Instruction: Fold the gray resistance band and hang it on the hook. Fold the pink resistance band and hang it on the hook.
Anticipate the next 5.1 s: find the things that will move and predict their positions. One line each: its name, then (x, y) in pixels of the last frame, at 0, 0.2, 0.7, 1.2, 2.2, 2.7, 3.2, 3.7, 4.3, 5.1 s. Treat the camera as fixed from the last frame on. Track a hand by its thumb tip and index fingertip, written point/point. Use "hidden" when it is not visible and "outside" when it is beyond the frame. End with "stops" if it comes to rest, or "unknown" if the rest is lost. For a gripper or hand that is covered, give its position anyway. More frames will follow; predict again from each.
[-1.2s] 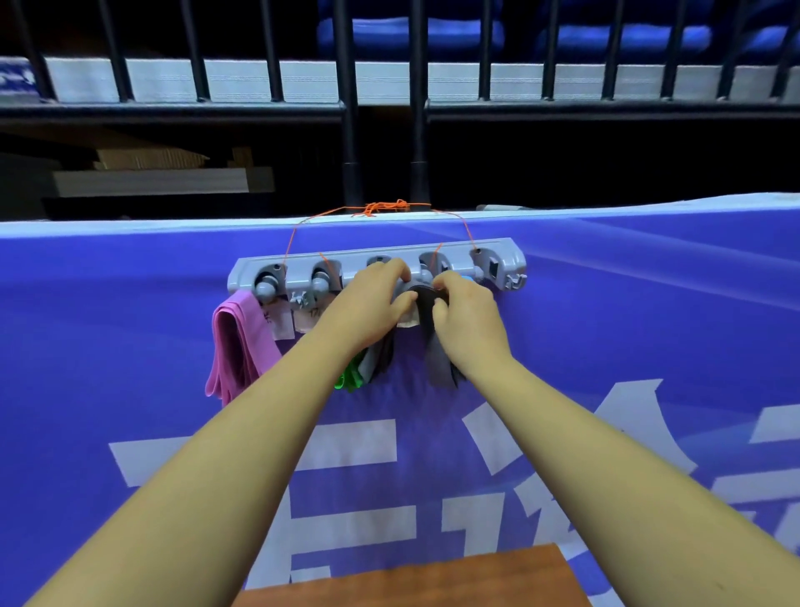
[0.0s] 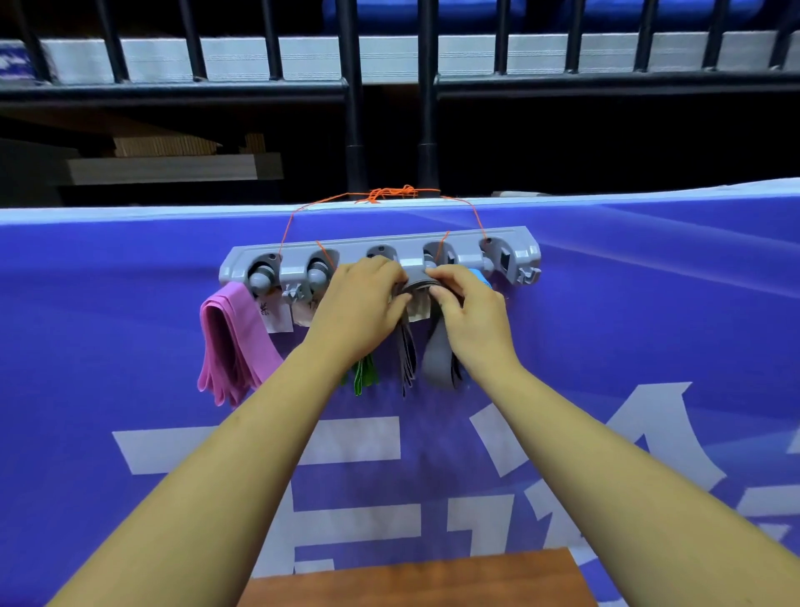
pink resistance band: hidden hidden hidden outside outside outside outside outside (159, 539) (197, 358)
left hand: (404, 295)/(401, 280) (408, 296)/(409, 279) (406, 290)/(407, 280) (395, 519)/(405, 511) outside unknown
right hand: (439, 288)/(430, 273) (430, 300)/(425, 286) (432, 294)/(425, 292) (483, 535)/(489, 513) outside unknown

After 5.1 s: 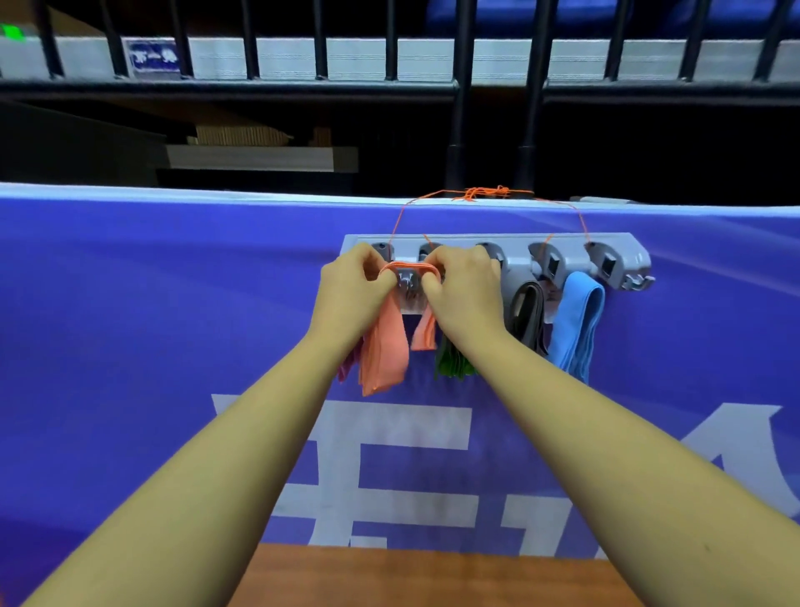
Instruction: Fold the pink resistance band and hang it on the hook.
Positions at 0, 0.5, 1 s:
pink resistance band: (392, 328) (382, 322) (372, 326)
left hand: (387, 272)/(384, 276) (384, 292)/(385, 289) (388, 281)/(400, 273)
right hand: (433, 270)/(427, 269) (430, 297)/(433, 306) (418, 292)/(419, 300)

